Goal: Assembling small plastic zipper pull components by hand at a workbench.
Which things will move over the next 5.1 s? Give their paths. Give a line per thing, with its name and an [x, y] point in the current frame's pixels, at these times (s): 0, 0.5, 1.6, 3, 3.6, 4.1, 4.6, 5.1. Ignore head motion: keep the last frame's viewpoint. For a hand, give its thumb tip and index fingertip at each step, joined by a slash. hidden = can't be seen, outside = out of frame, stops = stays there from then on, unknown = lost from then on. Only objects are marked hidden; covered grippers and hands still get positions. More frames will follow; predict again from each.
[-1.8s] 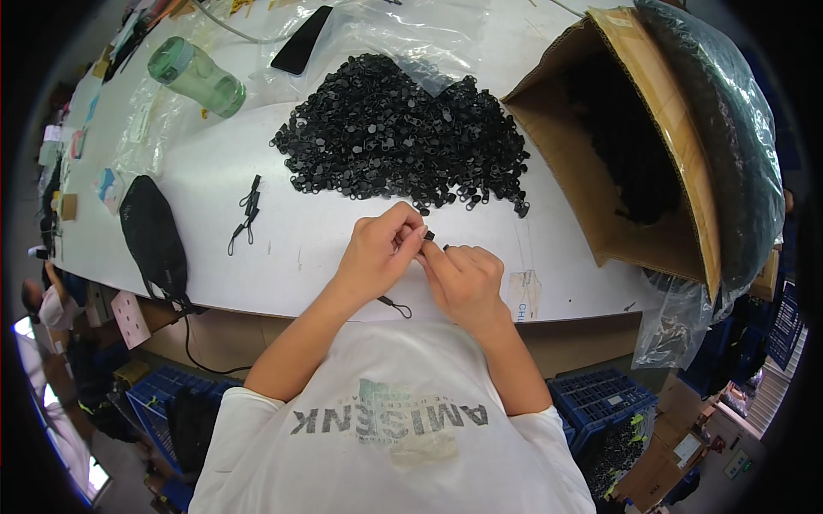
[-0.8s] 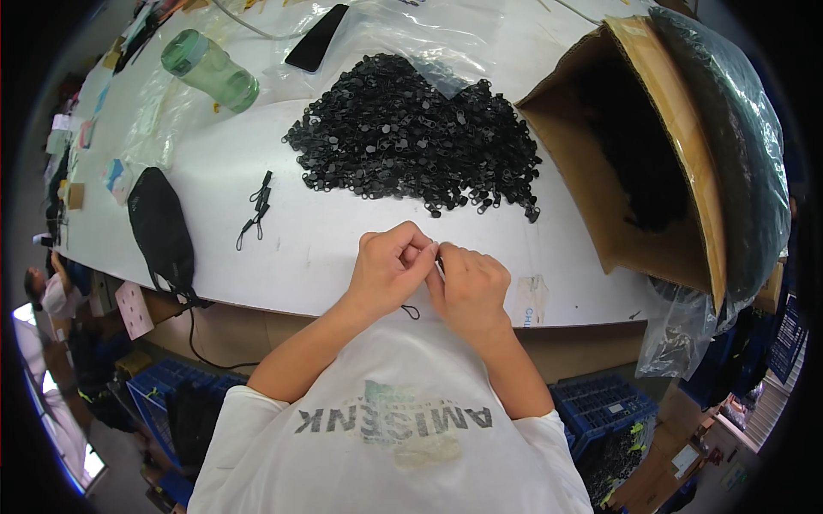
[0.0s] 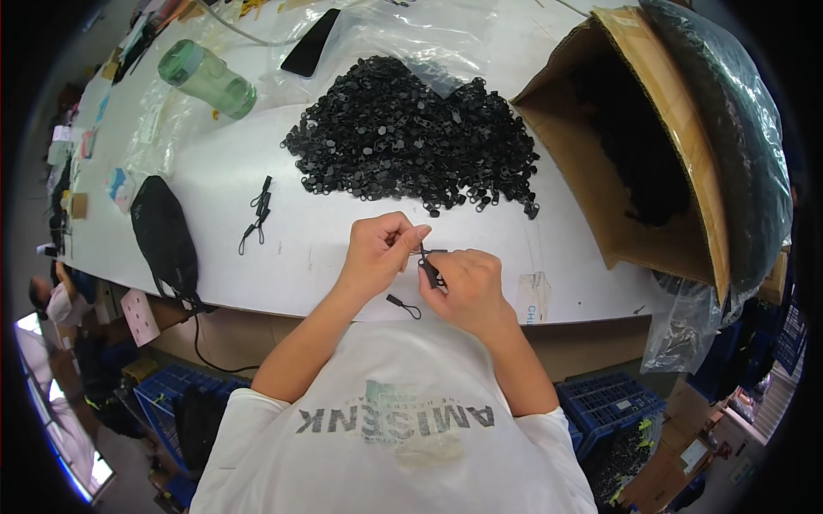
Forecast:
black zipper slider: [422, 245] [429, 241] [431, 257] [433, 269] hidden hidden hidden hidden
black cord zipper pull: [430, 270] [447, 261] [438, 264] [447, 276] hidden hidden hidden hidden
black zipper slider: hidden hidden hidden [433, 212] [433, 212] [428, 211] [435, 232] [437, 250]
black cord zipper pull: hidden hidden hidden hidden hidden [477, 268] [482, 274] [440, 255]
left hand: [427, 229]/[412, 252] [428, 241]/[434, 237] [420, 261]/[429, 250] [425, 260]/[416, 264] [416, 225]/[418, 207] [416, 216]/[414, 207] [420, 238]/[421, 232] [431, 245]/[419, 245]
right hand: [425, 271]/[431, 265] [430, 266]/[439, 261] [435, 269]/[444, 271] [436, 277]/[441, 280] [642, 236]/[627, 234] [485, 253]/[480, 260] [466, 262]/[469, 262] [441, 260]/[448, 258]

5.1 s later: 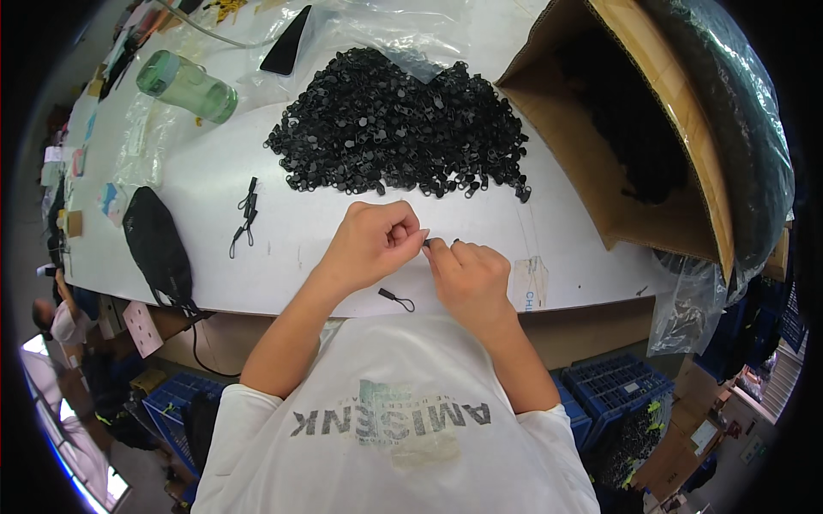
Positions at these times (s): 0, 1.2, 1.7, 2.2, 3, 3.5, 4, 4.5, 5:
black zipper slider: [426, 240] hidden [432, 249] [440, 252] [436, 257] [433, 260] hidden hidden hidden
black cord zipper pull: [431, 245] [444, 271] [446, 268] [444, 259] [438, 263] [444, 272] hidden hidden hidden
black cord zipper pull: [421, 243] [421, 243] [421, 243] [421, 243] [421, 243] [421, 243] [421, 243] [410, 242] [408, 276]
left hand: [419, 235]/[407, 236] [429, 254]/[411, 278] [426, 247]/[436, 235] [429, 254]/[440, 241] [434, 242]/[436, 234] [435, 250]/[426, 252] [384, 224]/[371, 218] [372, 198]/[376, 185] [374, 199]/[373, 194]
right hand: [432, 250]/[439, 248] [429, 268]/[435, 258] [430, 268]/[436, 263] [438, 258]/[444, 262] [435, 261]/[447, 265] [435, 268]/[448, 274] [538, 217]/[523, 211] [426, 255]/[432, 249] [485, 244]/[475, 252]

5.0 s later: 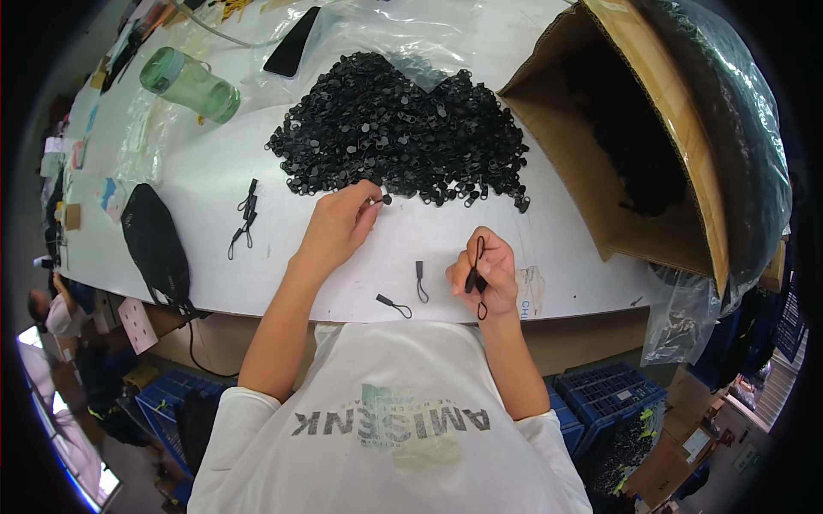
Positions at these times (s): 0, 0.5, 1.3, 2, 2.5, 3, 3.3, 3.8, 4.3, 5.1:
black zipper slider: [386, 199] [402, 228] [407, 273] hidden hidden hidden [433, 259] [434, 258] [434, 252] [443, 249]
black cord zipper pull: [477, 261] [451, 263] [416, 271] [411, 296] [449, 256] [437, 275] [448, 277] [442, 265] [442, 263] [451, 260]
left hand: [374, 205]/[373, 200] [389, 232]/[390, 227] [396, 274]/[404, 268] [388, 292]/[395, 286] [431, 256]/[424, 267] [435, 240]/[436, 247] [434, 252]/[444, 252] [420, 259]/[435, 248] [426, 247]/[427, 241] [440, 250]/[441, 242]
right hand: [483, 253]/[473, 261] [438, 261]/[430, 252] [436, 273]/[426, 266] [423, 300]/[424, 299] [446, 265]/[447, 257] [434, 282]/[444, 278] [438, 276]/[445, 277] [437, 269]/[445, 272] stops

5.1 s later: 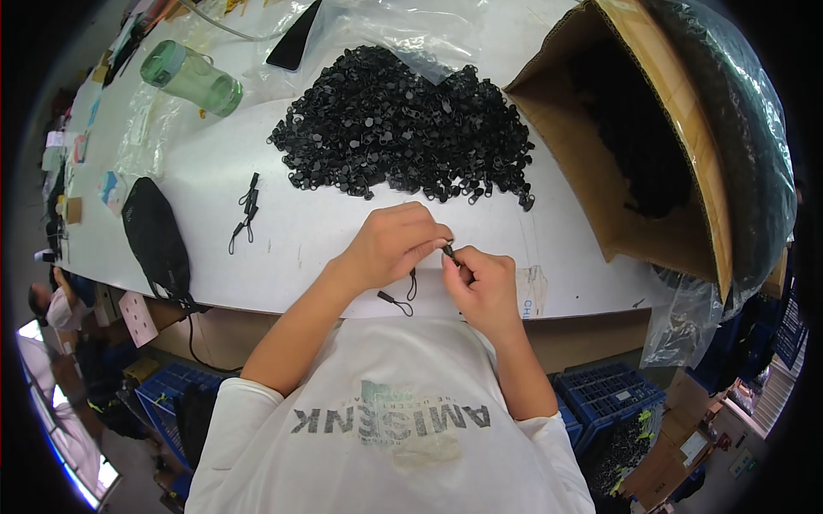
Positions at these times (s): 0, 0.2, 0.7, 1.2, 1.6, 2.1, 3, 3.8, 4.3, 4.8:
black zipper slider: [446, 245] [426, 269] hidden hidden hidden hidden hidden hidden hidden hidden
black cord zipper pull: [454, 257] [435, 276] hidden hidden hidden hidden hidden hidden hidden hidden
black zipper slider: [368, 195] [368, 195] [368, 195] [374, 190] [369, 186] [371, 187] [402, 213] [428, 234] stops
black cord zipper pull: hidden hidden hidden hidden hidden [501, 255] [517, 255] [449, 250] [443, 251] [437, 240]
black cord zipper pull: hidden hidden hidden [502, 269] [479, 279] [463, 265] [463, 265] hidden hidden hidden
left hand: [443, 247]/[444, 239] [420, 259]/[411, 259] [368, 210]/[353, 198] [380, 197]/[360, 192] [379, 189]/[364, 183] [372, 188]/[362, 185] [399, 209]/[391, 208] [421, 231]/[412, 232] stops
right hand: [444, 262]/[452, 271] [427, 272]/[438, 277] [615, 204]/[594, 198] [512, 252]/[508, 238] [508, 252]/[511, 238] [516, 247]/[510, 226] [521, 240]/[505, 243] [444, 245]/[451, 248] [435, 252]/[441, 226] [442, 246]/[440, 226]

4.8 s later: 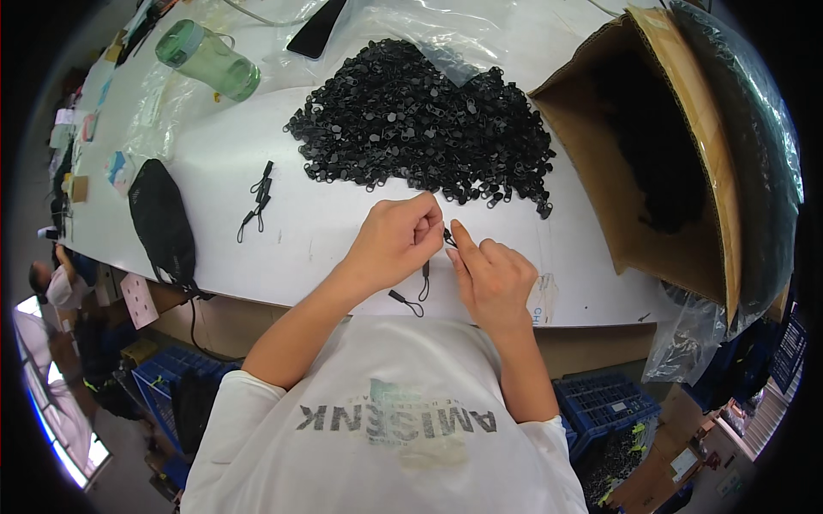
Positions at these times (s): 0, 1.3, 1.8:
black cord zipper pull: [453, 243] [455, 270] [458, 268]
left hand: [436, 228]/[428, 229] [444, 236]/[432, 262] [443, 240]/[454, 240]
right hand: [458, 249]/[457, 228] [446, 265]/[453, 260] [447, 266]/[451, 262]

